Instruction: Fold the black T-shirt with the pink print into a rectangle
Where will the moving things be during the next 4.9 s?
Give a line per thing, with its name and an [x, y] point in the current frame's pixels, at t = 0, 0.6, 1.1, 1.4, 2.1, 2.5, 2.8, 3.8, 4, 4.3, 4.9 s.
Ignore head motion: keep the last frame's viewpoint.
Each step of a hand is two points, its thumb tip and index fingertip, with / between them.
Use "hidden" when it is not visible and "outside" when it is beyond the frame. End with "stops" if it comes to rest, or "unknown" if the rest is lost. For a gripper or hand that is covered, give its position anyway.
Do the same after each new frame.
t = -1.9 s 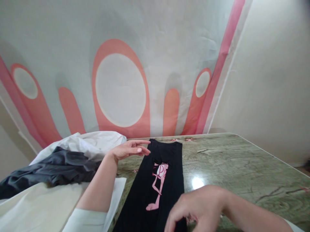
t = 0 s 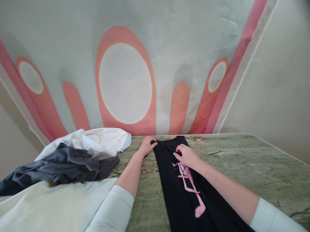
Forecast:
left hand: [157, 144]/[156, 142] [152, 142]/[156, 142] [150, 143]/[155, 141] [151, 143]/[155, 142] [153, 140]/[155, 138] [154, 141]/[154, 139] [155, 143]/[155, 138] [167, 148]/[159, 142] stops
right hand: [176, 153]/[177, 154] [200, 151]/[205, 155] [174, 145]/[177, 144] [173, 148]/[175, 143] [174, 144]/[175, 142] [176, 146]/[176, 142] [176, 147]/[175, 143] [174, 147]/[176, 141] [175, 155]/[177, 139] [182, 159]/[175, 150] [181, 161]/[178, 161]

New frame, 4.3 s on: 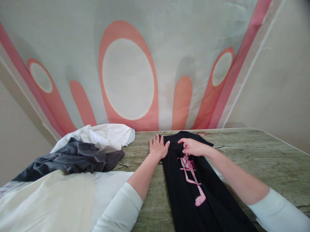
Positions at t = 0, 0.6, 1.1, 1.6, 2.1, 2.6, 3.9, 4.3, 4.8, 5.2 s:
black T-shirt with pink print: [191, 171] [192, 173] [189, 169] [186, 163] [186, 164] stops
left hand: [169, 142]/[163, 136] [169, 142]/[163, 137] [168, 138]/[162, 133] [166, 137]/[164, 132] [167, 152]/[166, 143] [169, 152]/[166, 143] unknown
right hand: [184, 152]/[177, 144] [182, 154]/[180, 155] [178, 151]/[173, 146] [177, 146]/[174, 143] [176, 147]/[177, 148] [176, 149]/[174, 148] [178, 160]/[177, 161] [179, 179]/[176, 167] [184, 172]/[182, 172] [190, 168]/[183, 168]

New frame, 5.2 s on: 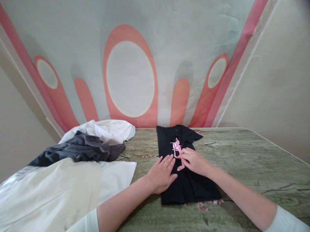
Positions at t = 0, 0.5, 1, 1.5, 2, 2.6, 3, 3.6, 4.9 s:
left hand: [178, 176]/[177, 161] [183, 191]/[186, 173] [177, 182]/[172, 163] unknown
right hand: [183, 159]/[177, 159] [182, 158]/[177, 158] [178, 161]/[173, 157] [166, 149]/[166, 140] [164, 159]/[162, 148] [166, 175]/[165, 156] unknown

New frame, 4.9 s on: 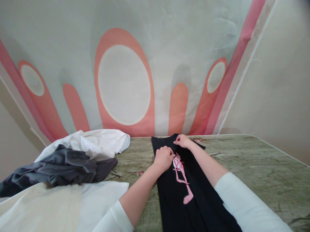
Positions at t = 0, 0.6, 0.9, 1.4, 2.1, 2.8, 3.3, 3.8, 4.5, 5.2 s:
left hand: [174, 154]/[172, 155] [175, 157]/[175, 150] [175, 156]/[174, 148] [171, 155]/[169, 147] [159, 146]/[160, 140] [152, 137]/[151, 139] [153, 136]/[152, 140] [153, 136]/[151, 135] [159, 142]/[155, 137] [175, 151]/[175, 144]
right hand: [174, 142]/[177, 144] [175, 143]/[178, 144] [175, 142]/[176, 142] [176, 141]/[176, 140] [160, 164]/[159, 151] [159, 164]/[158, 155] [154, 174]/[155, 172] [151, 179]/[153, 176] [150, 184]/[148, 169] [185, 137]/[183, 136]

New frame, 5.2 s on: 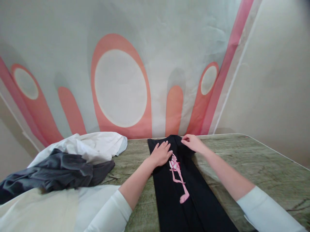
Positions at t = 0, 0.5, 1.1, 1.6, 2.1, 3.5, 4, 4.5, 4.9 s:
left hand: [172, 152]/[172, 145] [175, 155]/[174, 148] [162, 139]/[157, 137] [165, 145]/[163, 142] [164, 148]/[162, 143] [162, 148]/[161, 143] [161, 149]/[161, 142] [175, 157]/[178, 157] [175, 156]/[175, 156]
right hand: [181, 138]/[179, 137] [189, 139]/[191, 141] [177, 137]/[175, 133] [183, 140]/[181, 138] [172, 142]/[171, 136] [176, 151]/[173, 144] [179, 150]/[175, 145] [185, 148]/[180, 147] [182, 149]/[181, 148]

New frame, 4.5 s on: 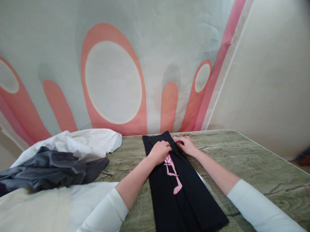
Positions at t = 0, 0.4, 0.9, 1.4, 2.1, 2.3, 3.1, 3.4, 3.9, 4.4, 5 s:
black T-shirt with pink print: [171, 166] [171, 166] [172, 167] [172, 168] [172, 168] [172, 168] [172, 174] [173, 176] [175, 176] stops
left hand: [170, 152]/[172, 152] [169, 151]/[169, 151] [169, 152]/[170, 153] [169, 153]/[169, 153] [180, 161]/[181, 152] [180, 163]/[178, 153] [187, 175]/[184, 163] [190, 208]/[192, 190] [193, 228]/[191, 206] outside [200, 211]/[196, 213]
right hand: [179, 143]/[175, 142] [176, 145]/[175, 144] [177, 154]/[178, 155] [181, 179]/[186, 182] [184, 167]/[180, 154] [184, 176]/[180, 159] [201, 180]/[193, 164] [184, 165]/[178, 155] [187, 182]/[179, 171] [187, 182]/[179, 171] [192, 177]/[185, 172]

